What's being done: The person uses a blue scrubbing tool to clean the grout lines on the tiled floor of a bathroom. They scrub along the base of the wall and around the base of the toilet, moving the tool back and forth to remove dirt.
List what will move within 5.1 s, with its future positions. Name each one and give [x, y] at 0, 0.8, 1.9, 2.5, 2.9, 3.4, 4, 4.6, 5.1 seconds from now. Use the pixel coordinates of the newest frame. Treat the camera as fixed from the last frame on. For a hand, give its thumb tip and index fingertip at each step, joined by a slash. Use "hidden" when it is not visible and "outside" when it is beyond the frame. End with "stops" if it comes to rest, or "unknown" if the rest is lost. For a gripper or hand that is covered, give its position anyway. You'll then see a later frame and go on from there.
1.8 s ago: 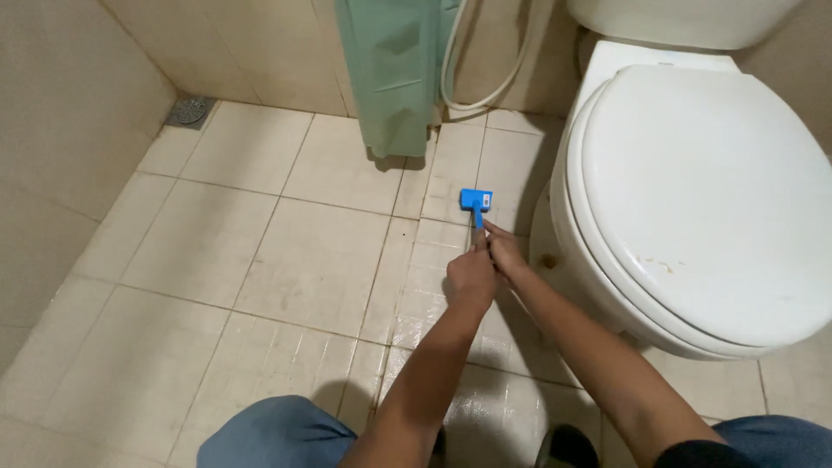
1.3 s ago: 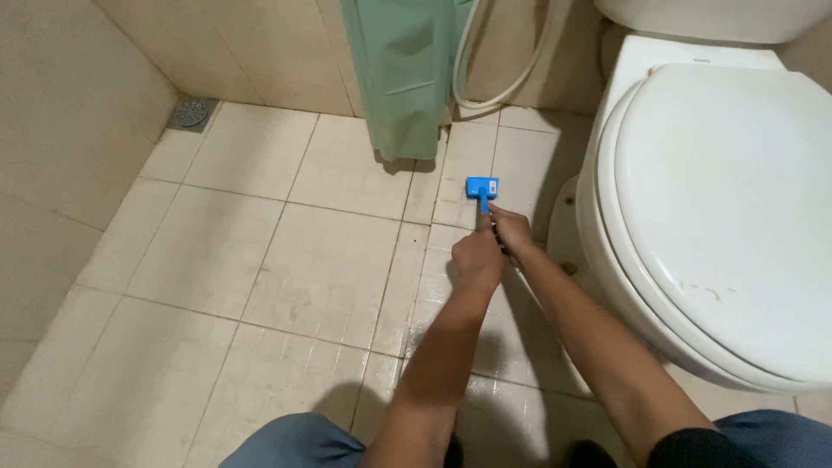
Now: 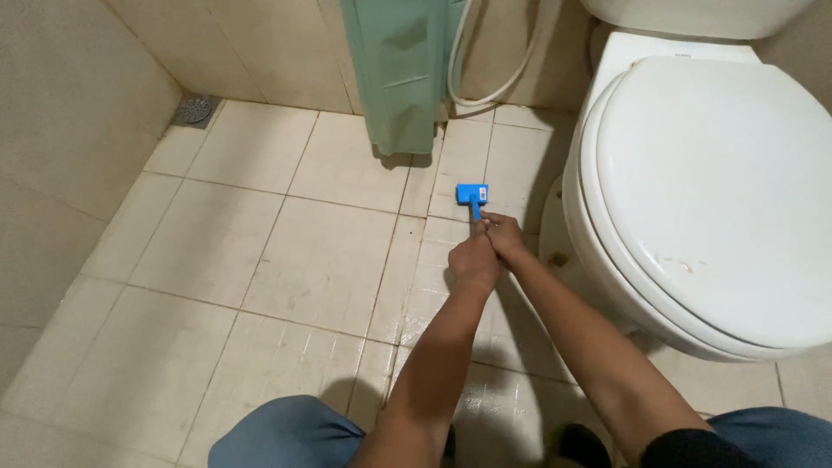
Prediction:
left hand: [493, 254]/[479, 227] [499, 255]/[481, 226] [488, 224]/[479, 199] [482, 223]/[473, 201] [477, 229]/[472, 201] [483, 250]/[478, 247] [479, 255]/[478, 254] [448, 219]/[431, 230] [474, 266]/[461, 225]
right hand: [483, 222]/[478, 213] [483, 217]/[480, 230] [496, 205]/[487, 218] [492, 208]/[476, 224] [489, 214]/[472, 228] [479, 216]/[472, 227] [474, 217]/[476, 234] [469, 217]/[467, 235] [461, 223]/[471, 242]

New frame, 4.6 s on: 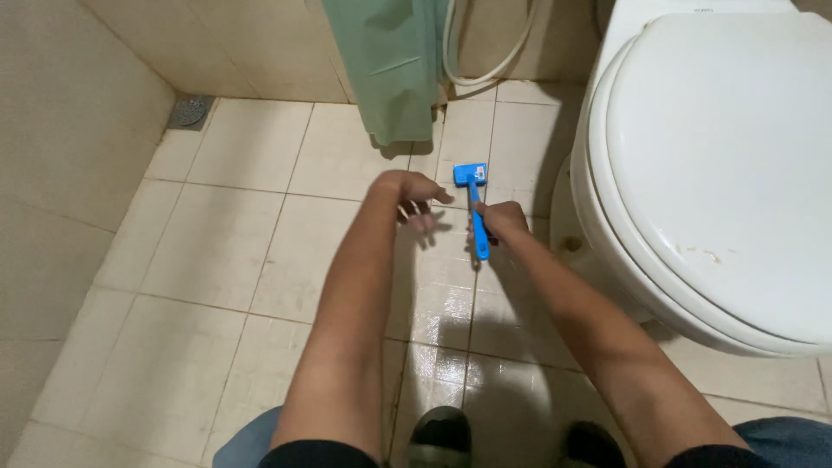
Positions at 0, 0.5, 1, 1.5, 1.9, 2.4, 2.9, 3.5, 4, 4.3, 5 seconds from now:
blue scrubbing brush: [472, 183] [470, 192] [476, 197] [473, 175] [486, 166] [486, 176] [505, 195] [528, 175] [534, 164] [532, 177] [521, 203]
left hand: [452, 205]/[435, 218] [482, 254]/[467, 211] [496, 282]/[467, 207] [484, 249]/[482, 182] [501, 242]/[506, 180] [515, 251]/[509, 191] [508, 271]/[512, 208] [529, 255]/[538, 200] [536, 247]/[545, 195] [533, 260]/[544, 204] [520, 284]/[530, 227]
right hand: [475, 202]/[473, 221] [466, 208]/[479, 227] [474, 213]/[472, 241] [476, 200]/[474, 217] [498, 196]/[491, 202] [503, 198]/[505, 216] [503, 213]/[507, 230] [531, 204]/[519, 219] [540, 199]/[525, 208] [534, 213]/[523, 225] [522, 225]/[511, 245]

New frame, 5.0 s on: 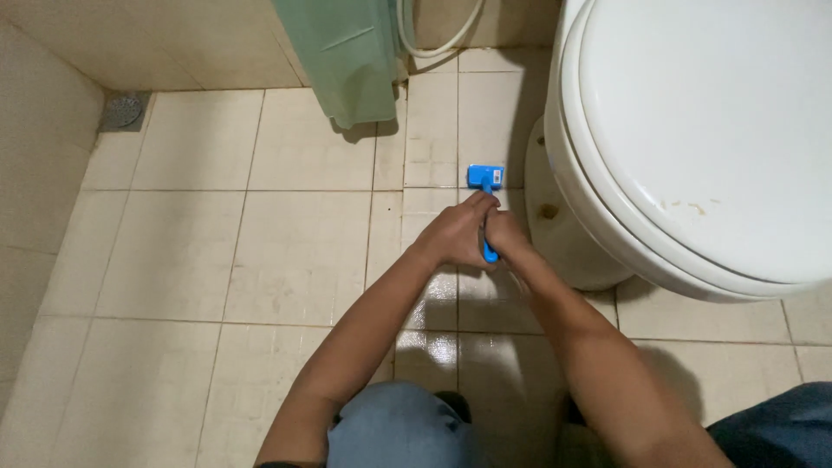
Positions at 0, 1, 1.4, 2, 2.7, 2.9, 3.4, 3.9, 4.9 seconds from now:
blue scrubbing brush: [486, 182] [496, 152] [500, 150] [494, 167] [483, 197] [485, 199] [453, 177] [444, 166] [462, 175]
left hand: [493, 264]/[497, 206] [509, 233]/[509, 176] [514, 230]/[514, 171] [506, 245]/[509, 185] [507, 275]/[498, 213] [501, 268]/[496, 212] [487, 239]/[471, 192] [482, 230]/[465, 183] [479, 239]/[478, 197]
right hand: [490, 203]/[481, 224] [503, 179]/[494, 202] [507, 179]/[501, 201] [497, 188]/[491, 209] [485, 212]/[483, 227] [479, 220]/[478, 218] [461, 203]/[459, 207] [454, 190]/[462, 196] [465, 240]/[477, 235]

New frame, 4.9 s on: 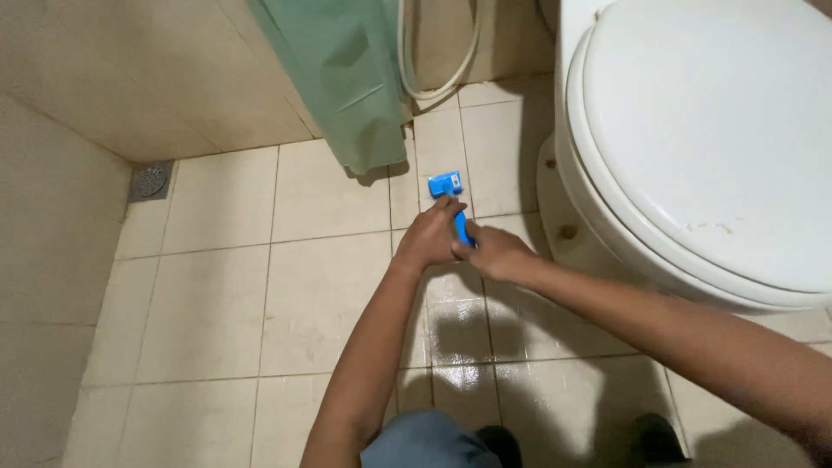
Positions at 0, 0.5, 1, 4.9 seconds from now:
left hand: [470, 245]/[465, 208] [472, 254]/[466, 204] [480, 243]/[462, 181] unknown
right hand: [456, 248]/[468, 242] [546, 302]/[549, 287] [468, 214]/[478, 235] [469, 215]/[476, 209]

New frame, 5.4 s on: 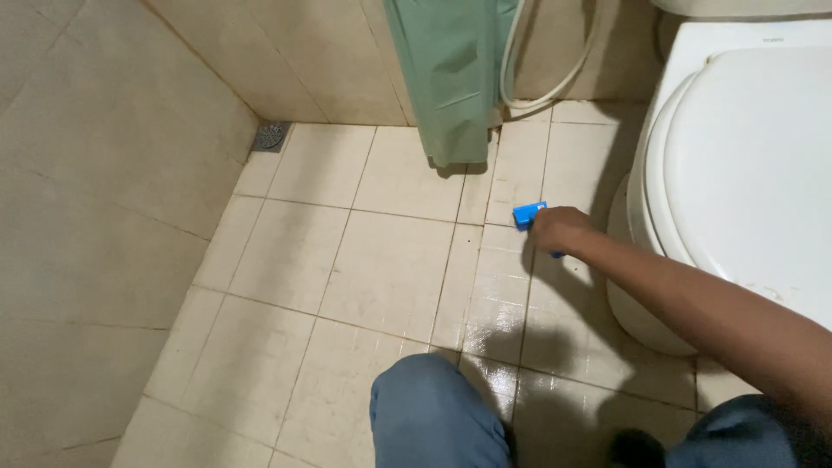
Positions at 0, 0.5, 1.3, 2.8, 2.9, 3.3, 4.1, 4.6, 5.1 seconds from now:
blue scrubbing brush: [530, 217] [527, 201] [521, 185] [537, 194] [547, 195] [533, 191] [527, 180] [529, 172] [535, 184]
right hand: [544, 236]/[552, 240] [536, 218]/[542, 221] [528, 210]/[533, 203] unknown

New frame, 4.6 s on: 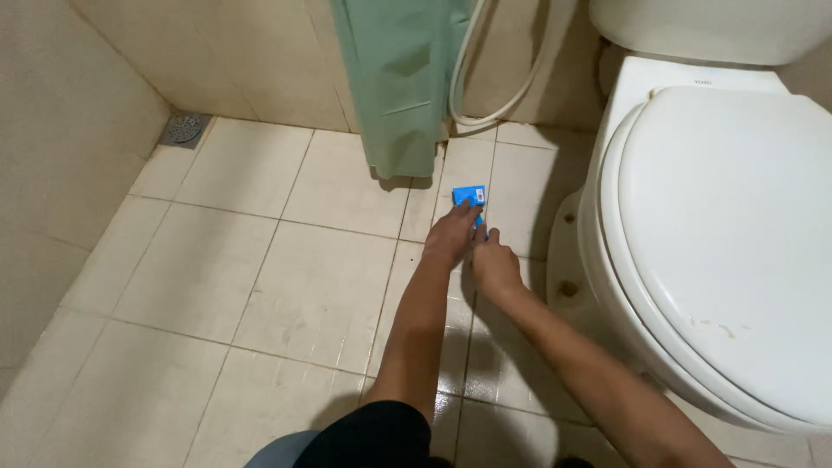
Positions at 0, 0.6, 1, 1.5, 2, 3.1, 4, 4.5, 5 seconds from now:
blue scrubbing brush: [471, 200] [477, 213] [480, 220] [490, 210] [492, 215] [459, 219] [448, 212] [415, 225] [419, 235]
left hand: [473, 229]/[476, 208] [486, 238]/[480, 225] [490, 240]/[485, 231] [495, 221]/[495, 229] [497, 229]/[491, 236] [464, 238]/[464, 226] [458, 229]/[451, 221] [414, 225]/[422, 240] [433, 235]/[431, 237]
right hand: [481, 257]/[485, 226] [477, 267]/[489, 233] [482, 265]/[492, 234] [486, 255]/[497, 228] [481, 264]/[498, 233] [452, 270]/[465, 239] [438, 253]/[450, 234] [410, 272]/[422, 242] [427, 270]/[425, 247]

